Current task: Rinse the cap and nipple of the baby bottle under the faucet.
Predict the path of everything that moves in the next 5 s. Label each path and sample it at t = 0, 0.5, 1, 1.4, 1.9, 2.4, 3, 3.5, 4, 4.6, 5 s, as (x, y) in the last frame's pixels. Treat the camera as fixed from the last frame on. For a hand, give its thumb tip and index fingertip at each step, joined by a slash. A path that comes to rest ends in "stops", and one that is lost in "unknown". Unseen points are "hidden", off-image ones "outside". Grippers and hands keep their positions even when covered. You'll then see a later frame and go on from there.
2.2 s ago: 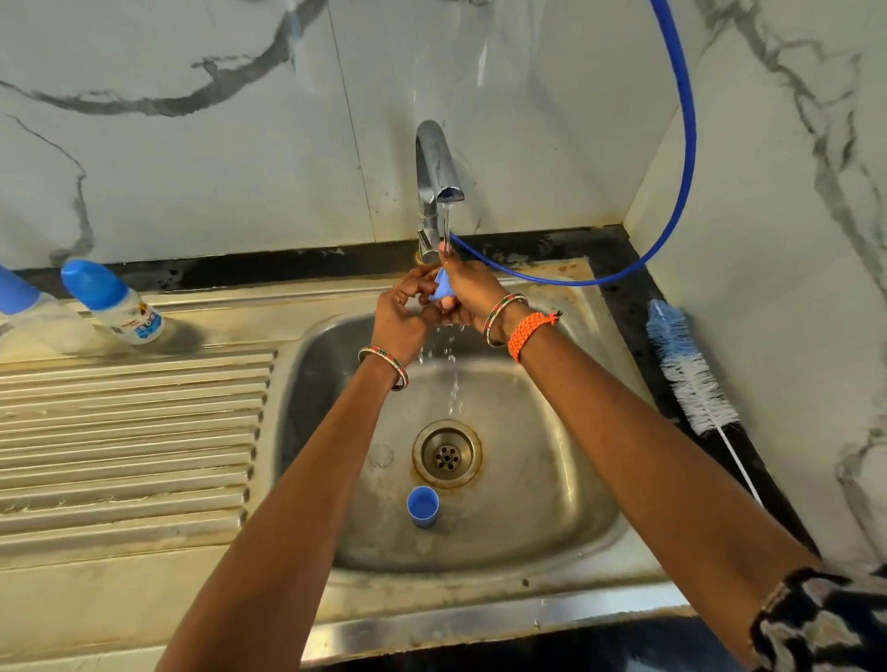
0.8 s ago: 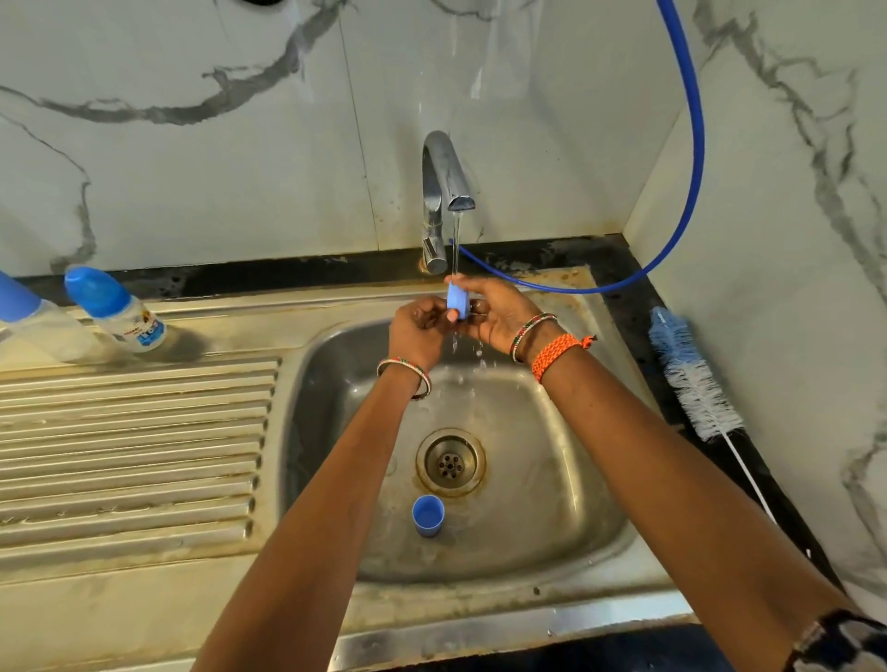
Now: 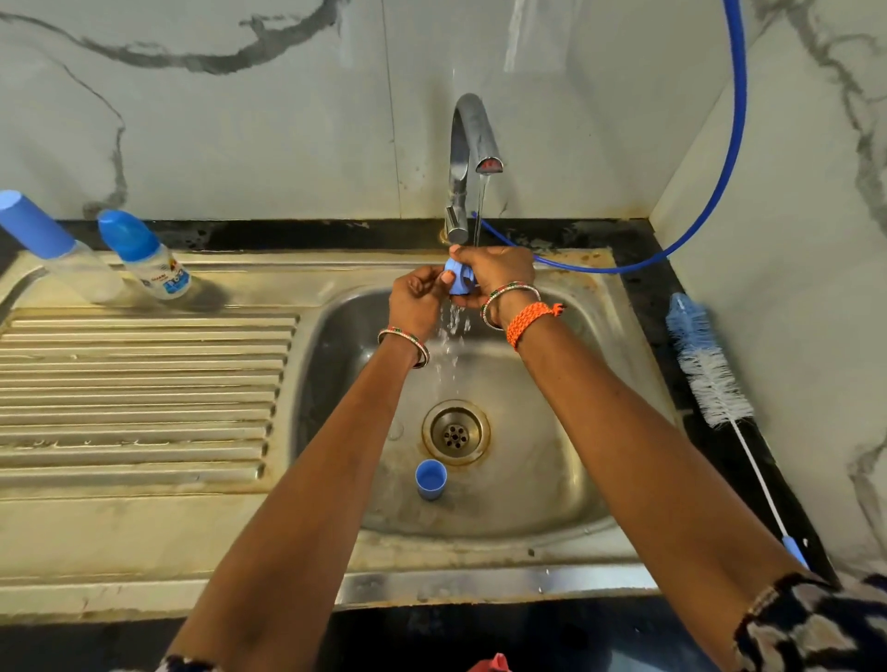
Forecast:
light blue bottle screw ring: (460, 276) (463, 270) (461, 277) (455, 288) (411, 321) (69, 474) outside outside stops
left hand: (447, 275)/(457, 272) (457, 281)/(456, 274) (444, 292)/(457, 286) (445, 296)/(456, 295) (373, 343)/(378, 341) outside outside (0, 457)/(1, 454) (335, 369)/(342, 373) (378, 359)/(383, 356) (456, 301)/(457, 308)
right hand: (449, 250)/(456, 261) (462, 267)/(464, 271) (472, 284)/(465, 280) (469, 290)/(460, 288) (397, 346)/(413, 317) (27, 507)/(53, 469) outside (94, 447)/(105, 409) (413, 409)/(400, 398) (414, 402)/(401, 402) (471, 295)/(468, 297)

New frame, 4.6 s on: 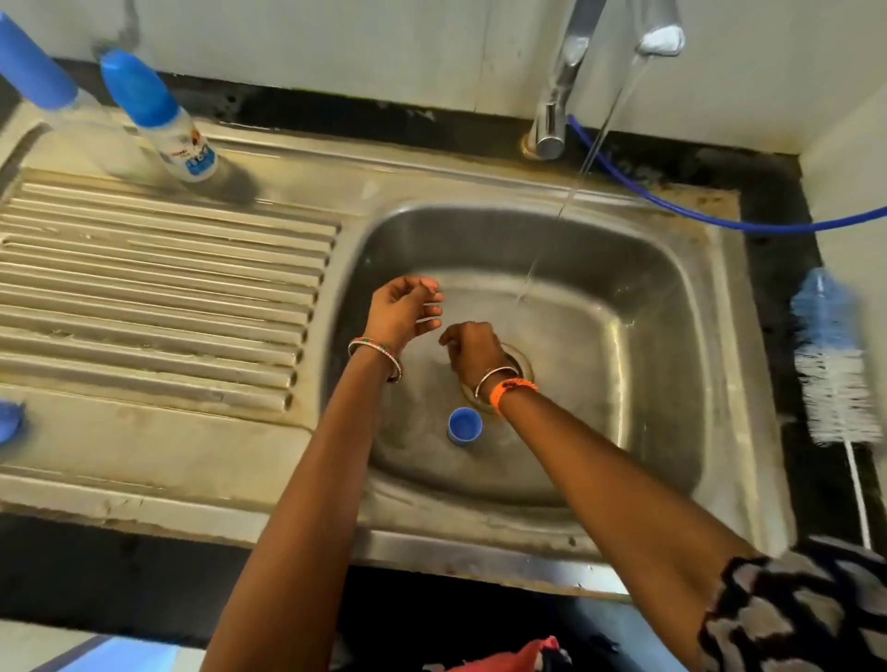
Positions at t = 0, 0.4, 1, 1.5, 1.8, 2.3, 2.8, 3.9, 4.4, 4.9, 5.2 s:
clear silicone nipple: hidden (540, 239) (524, 208) (549, 216) (551, 199) (560, 193) (564, 213) (543, 258) (538, 245) (553, 227) (541, 236)
left hand: (428, 292)/(435, 290) (533, 236)/(534, 246) (512, 225)/(510, 209) (543, 188)/(548, 209) (532, 199)/(540, 188) (548, 179)/(558, 184) (534, 220)/(551, 203) (505, 242)/(525, 230) (538, 256)/(540, 239) (549, 232)/(553, 217) (527, 235)/(529, 217)
right hand: (458, 342)/(442, 338) (553, 230)/(547, 232) (527, 222)/(523, 197) (562, 211)/(550, 201) (561, 181)/(544, 209) (545, 189)/(544, 178) (547, 229)/(566, 200) (543, 249)/(528, 248) (532, 240)/(544, 225) (553, 224)/(558, 212) (536, 246)/(539, 217)

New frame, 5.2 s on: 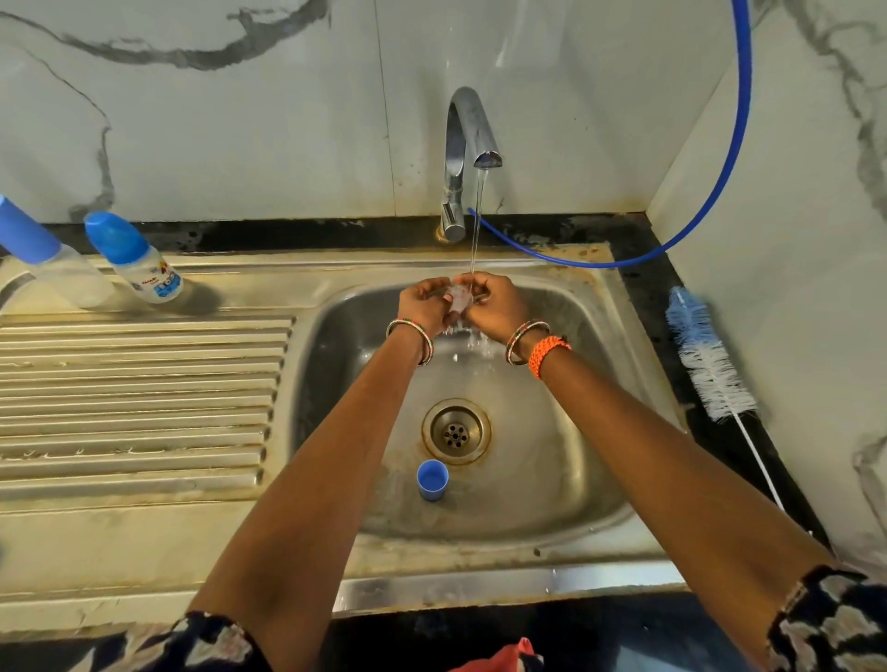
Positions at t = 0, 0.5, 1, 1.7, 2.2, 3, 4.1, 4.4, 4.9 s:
clear silicone nipple: (460, 298) (444, 311) (475, 299) (473, 278) (469, 273) (447, 328) (56, 544) (51, 560) (51, 560)
left hand: (449, 299)/(449, 286) (427, 310)/(429, 295) (471, 287)/(460, 273) (461, 303)/(463, 287) (436, 312)/(438, 301) (424, 330)/(434, 316) outside outside (278, 419)/(279, 423)
right hand: (457, 305)/(455, 284) (446, 298)/(444, 308) (474, 290)/(461, 294) (460, 292)/(476, 274) (455, 290)/(479, 272) (443, 326)/(447, 338) (42, 569)/(23, 510) (26, 578)/(18, 493) (397, 417)/(393, 408)

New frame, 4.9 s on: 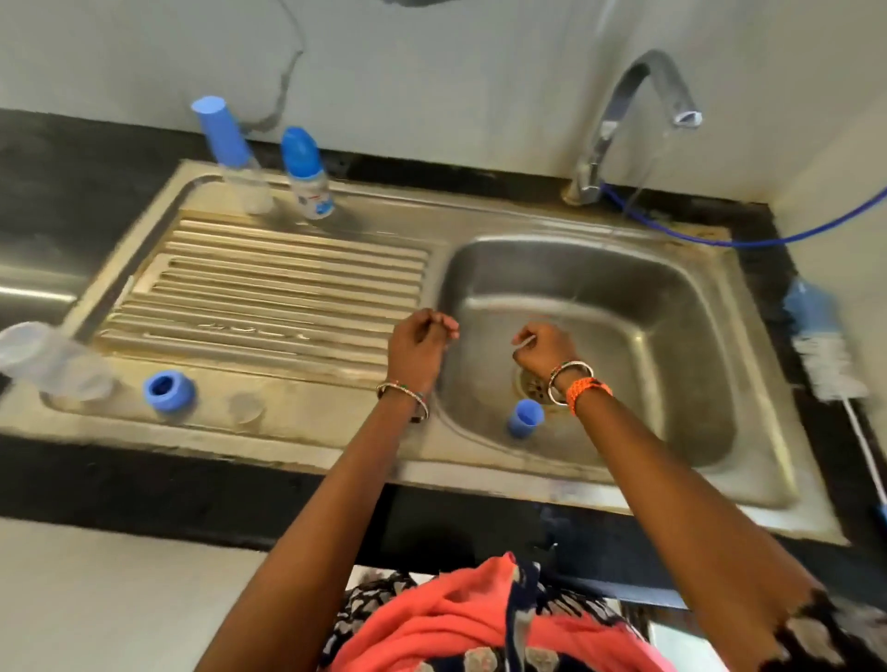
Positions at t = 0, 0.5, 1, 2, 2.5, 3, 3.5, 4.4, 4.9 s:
light blue flat-topped bottle cap: (525, 418) (558, 320) (608, 256) (609, 233) (601, 242) (605, 237) (608, 233) (615, 235) (606, 251)
left hand: (436, 330)/(448, 331) (521, 313)/(532, 309) (603, 256)/(599, 240) (621, 225)/(623, 236) (601, 227)/(607, 240) (597, 222)/(614, 232) (616, 205)/(624, 219) (593, 238)/(610, 246) (573, 257)/(587, 255)
right hand: (519, 354)/(514, 346) (555, 309)/(564, 302) (595, 222)/(593, 239) (630, 198)/(605, 231) (618, 214)/(610, 239) (622, 209)/(601, 240) (619, 205)/(600, 228) (626, 217)/(602, 242) (587, 266)/(610, 249)

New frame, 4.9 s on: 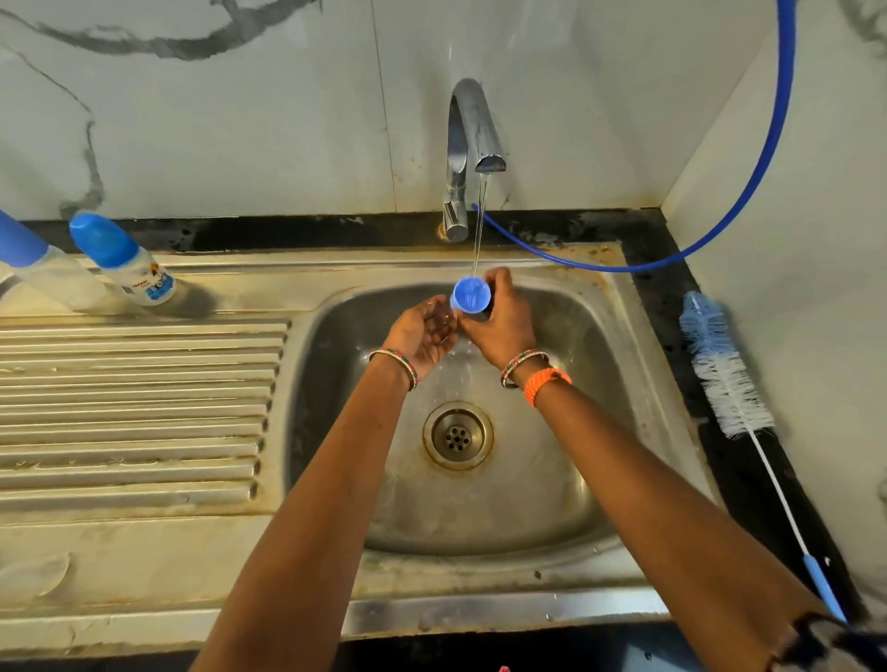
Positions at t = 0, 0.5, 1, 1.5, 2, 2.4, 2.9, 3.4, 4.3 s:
light blue flat-topped bottle cap: (471, 296) (457, 290) (465, 307) (467, 308) (459, 309) (457, 293) (471, 303) (461, 330) (139, 525)
left hand: (439, 307)/(455, 303) (411, 299)/(431, 296) (408, 325)/(426, 316) (400, 330)/(419, 321) (405, 331)/(427, 324) (421, 327)/(440, 321) (413, 343)/(432, 339) (433, 334)/(454, 338) (39, 582)/(61, 535)
right hand: (454, 317)/(477, 293) (463, 279)/(439, 302) (444, 325)/(461, 296) (446, 325)/(463, 295) (439, 304)/(450, 298) (460, 275)/(442, 300) (454, 318)/(475, 288) (464, 313)/(460, 341) (127, 562)/(127, 470)

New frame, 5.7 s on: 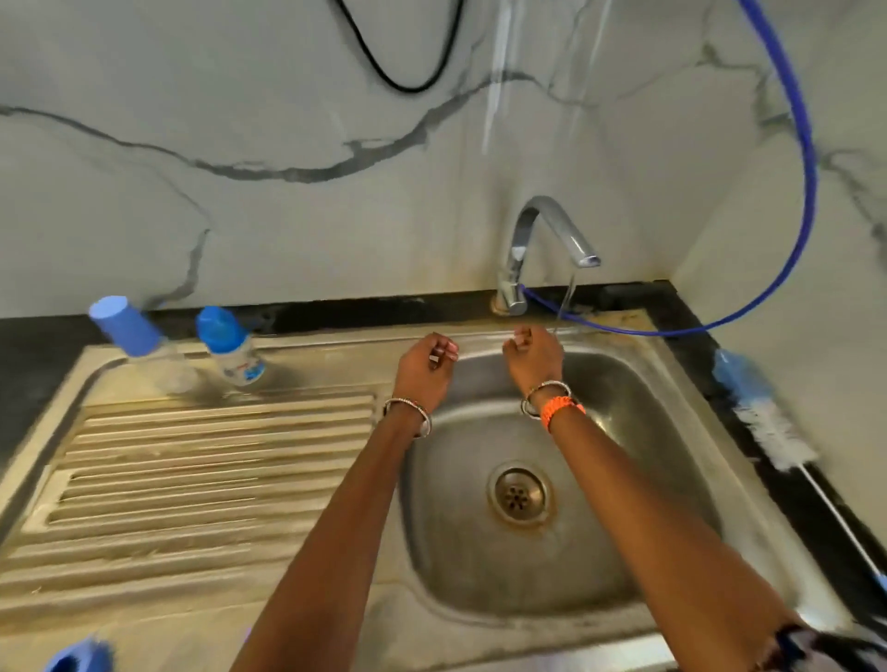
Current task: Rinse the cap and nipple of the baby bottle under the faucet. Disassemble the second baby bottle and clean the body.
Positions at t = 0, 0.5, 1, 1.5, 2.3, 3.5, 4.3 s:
small printed baby bottle: (240, 362) (240, 362) (240, 362) (240, 362) (413, 409) (493, 467) (518, 419)
dark blue domed bottle cap: (219, 327) (219, 327) (219, 327) (219, 327) (443, 358) (579, 547) (629, 585)
left hand: (444, 360)/(454, 353) (462, 359)/(475, 351) (384, 360)/(402, 346) (203, 393)/(210, 374) (459, 401)/(424, 390) (542, 475)/(507, 463) (568, 440)/(516, 408)
right hand: (506, 345)/(513, 340) (510, 292)/(520, 318) (443, 371)/(439, 375) (223, 363)/(225, 298) (418, 363)/(425, 346) (577, 535)/(552, 514) (523, 396)/(535, 408)

